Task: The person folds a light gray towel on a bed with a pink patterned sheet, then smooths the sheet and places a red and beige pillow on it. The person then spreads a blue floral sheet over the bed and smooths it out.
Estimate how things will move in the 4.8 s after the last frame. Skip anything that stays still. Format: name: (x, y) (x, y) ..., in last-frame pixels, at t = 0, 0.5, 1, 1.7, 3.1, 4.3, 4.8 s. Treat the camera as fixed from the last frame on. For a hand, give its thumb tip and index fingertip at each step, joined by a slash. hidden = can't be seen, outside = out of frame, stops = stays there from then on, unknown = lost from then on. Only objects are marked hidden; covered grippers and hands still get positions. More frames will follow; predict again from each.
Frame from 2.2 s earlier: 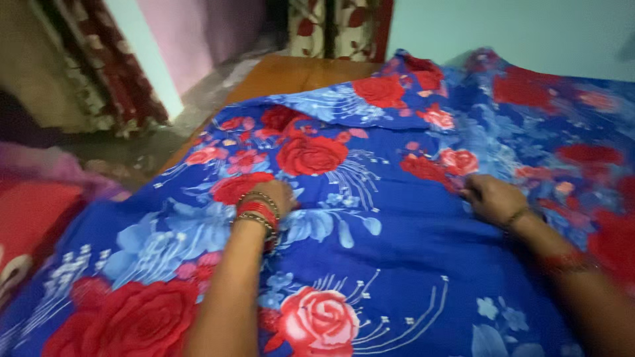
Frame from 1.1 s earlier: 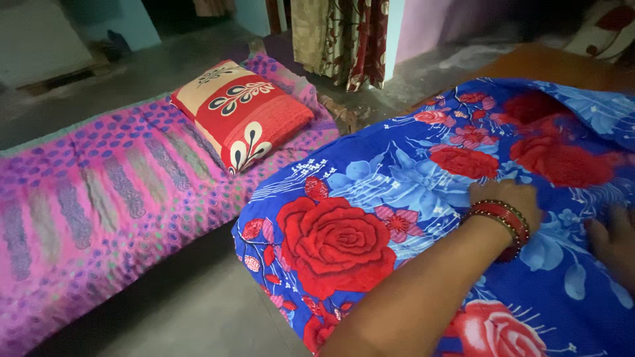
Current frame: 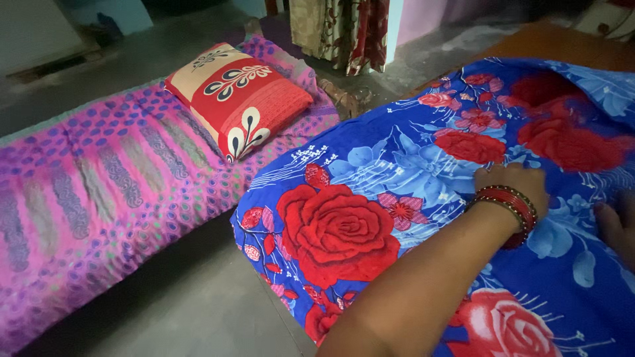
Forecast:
blue floral bedsheet: (476, 203) (470, 197) (493, 208) (551, 225) outside outside outside
left hand: (546, 197)/(535, 183) (543, 195)/(535, 182) (593, 223)/(564, 179) (541, 218)/(531, 179) (537, 172)/(511, 129) (457, 248)/(479, 206) (481, 277)/(496, 228)
right hand: (597, 204)/(601, 210) (593, 197)/(599, 202) (606, 205)/(624, 202) (586, 145)/(601, 143) outside outside outside

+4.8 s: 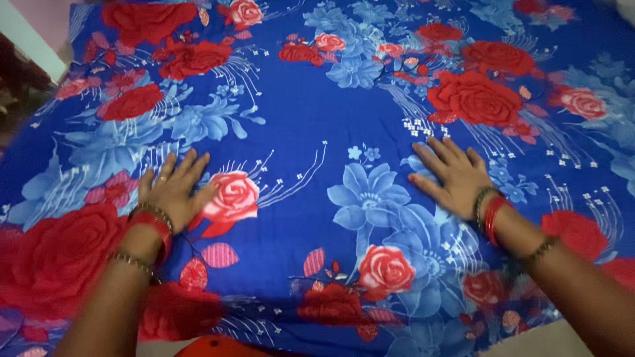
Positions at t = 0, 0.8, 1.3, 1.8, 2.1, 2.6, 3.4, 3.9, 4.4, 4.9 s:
blue floral bedsheet: (337, 144) (320, 137) (334, 115) (403, 114) (419, 114) (421, 115) (412, 105) (397, 99) (404, 95) (418, 94)
left hand: (218, 191)/(203, 154) (195, 140)/(177, 117) (166, 137)/(148, 117) (345, 139)/(336, 114) (456, 160)/(443, 128) (366, 135)/(346, 108) (357, 144)/(337, 133) (415, 106)/(400, 76) (413, 109)/(398, 80) (408, 109)/(395, 82)
right hand: (413, 182)/(417, 145) (377, 102)/(375, 82) (372, 89)/(375, 75) (445, 158)/(440, 130) (633, 168)/outside (589, 184)/(605, 160) (433, 147)/(433, 124) (452, 64)/(479, 47) (416, 71)/(428, 52) (460, 63)/(475, 52)

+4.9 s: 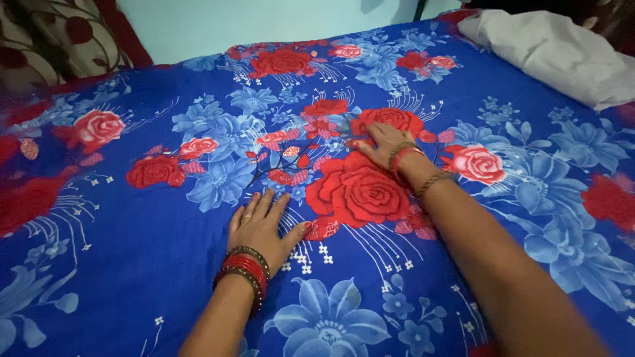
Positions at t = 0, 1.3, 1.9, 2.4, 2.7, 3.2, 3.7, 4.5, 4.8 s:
blue floral bedsheet: (317, 193) (320, 187) (319, 188) (318, 187) (321, 184) (327, 181) (323, 187) (327, 192) (326, 193)
right hand: (353, 146)/(367, 128) (388, 110)/(390, 113) (397, 104)/(396, 107) (420, 91)/(413, 105) (339, 134)/(350, 125) (280, 184)/(270, 168) (352, 161)/(361, 138) (343, 187)/(346, 157) (402, 152)/(425, 139)

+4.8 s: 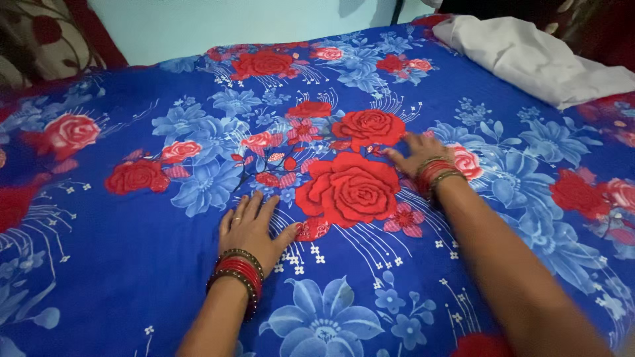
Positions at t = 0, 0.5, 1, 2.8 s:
blue floral bedsheet: (313, 193) (307, 190) (311, 187) outside
right hand: (386, 152)/(409, 138) (299, 145)/(317, 136) (230, 192)/(219, 176) outside

